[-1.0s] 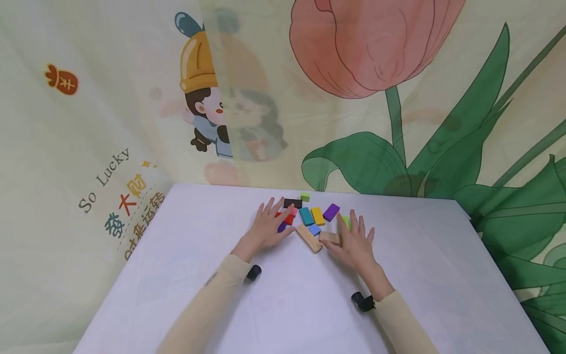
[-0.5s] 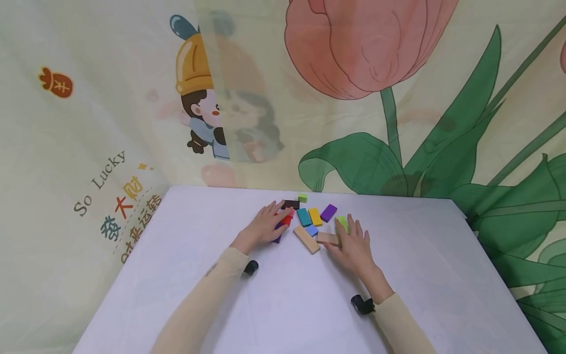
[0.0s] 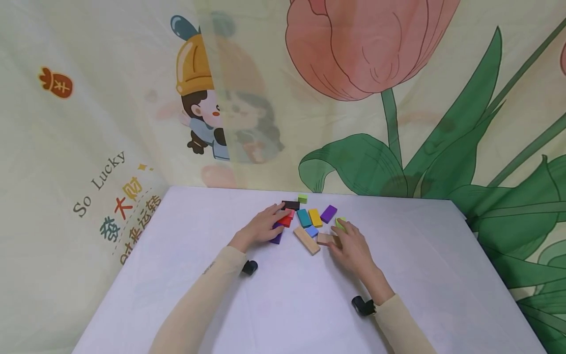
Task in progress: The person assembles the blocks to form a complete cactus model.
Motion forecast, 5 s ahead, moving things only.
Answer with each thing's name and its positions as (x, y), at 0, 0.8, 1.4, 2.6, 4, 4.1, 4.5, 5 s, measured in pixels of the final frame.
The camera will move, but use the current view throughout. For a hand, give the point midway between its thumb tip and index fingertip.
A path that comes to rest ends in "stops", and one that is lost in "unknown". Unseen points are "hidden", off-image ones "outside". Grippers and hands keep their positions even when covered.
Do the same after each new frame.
long plain wooden block: (327, 239) (326, 240) (327, 242) (315, 302) (309, 332) stops
right hand: (329, 236) (324, 238) (325, 238) (313, 289) (306, 299) (308, 279) (305, 238) (301, 238)

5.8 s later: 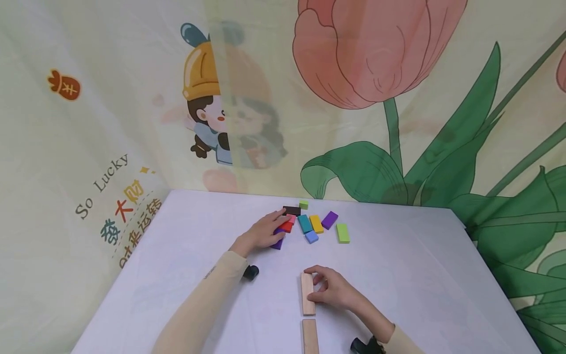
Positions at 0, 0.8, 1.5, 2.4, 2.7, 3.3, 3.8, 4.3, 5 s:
right hand: (302, 286) (304, 300) (307, 303) (303, 331) (303, 329) (304, 319) (303, 321) (304, 335) (310, 321)

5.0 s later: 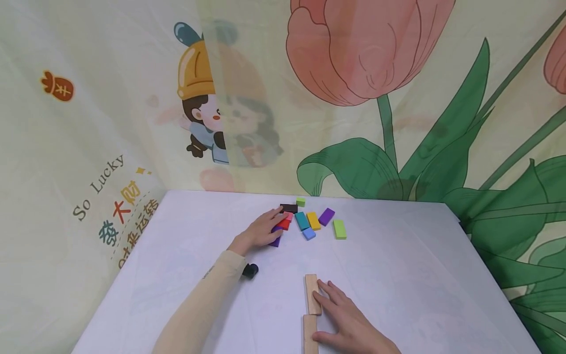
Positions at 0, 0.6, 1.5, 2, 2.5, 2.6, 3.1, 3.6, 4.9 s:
small light blue block: (309, 233) (309, 233) (309, 233) (309, 233) (309, 233) (309, 233) (308, 233) (310, 254) (310, 269)
right hand: (308, 316) (311, 295) (309, 277) (310, 283) (309, 279) (310, 269) (309, 236) (311, 248) (308, 272)

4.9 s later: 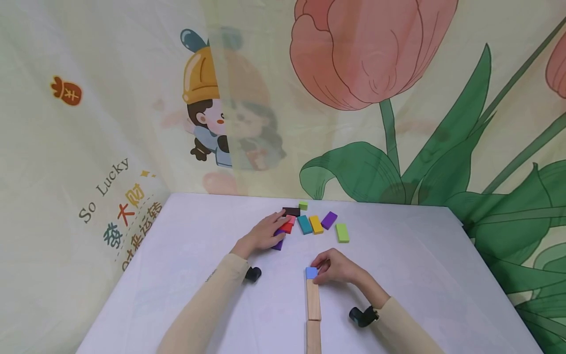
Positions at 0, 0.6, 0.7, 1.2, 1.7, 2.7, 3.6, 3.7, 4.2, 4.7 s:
teal block: (305, 224) (305, 224) (305, 224) (305, 224) (305, 224) (305, 224) (306, 226) (307, 227) (312, 247) (312, 255)
right hand: (311, 276) (309, 279) (309, 279) (309, 279) (309, 273) (320, 245) (302, 222) (302, 224) (310, 239) (309, 248)

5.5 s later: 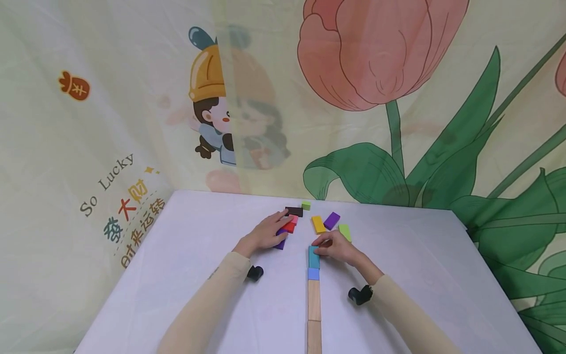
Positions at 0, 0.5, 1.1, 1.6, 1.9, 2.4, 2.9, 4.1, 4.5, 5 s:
yellow block: (318, 224) (318, 224) (317, 225) (319, 225) (320, 228) (314, 236) stops
right hand: (312, 250) (311, 250) (319, 223) (315, 224) (319, 221) (313, 229) stops

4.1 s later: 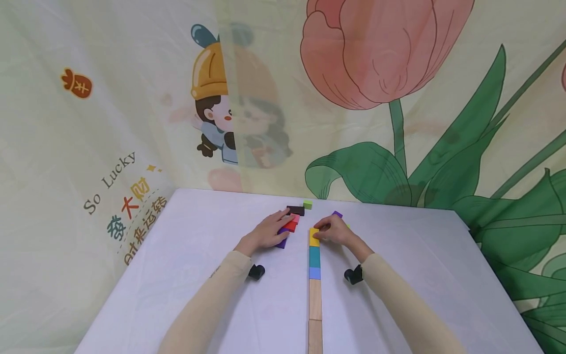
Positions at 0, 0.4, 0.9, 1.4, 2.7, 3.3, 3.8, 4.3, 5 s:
small lime green block: (308, 206) (308, 206) (308, 206) (308, 206) (315, 224) stops
right hand: (312, 232) (312, 232) (313, 232) (313, 223) (316, 220) (315, 221) stops

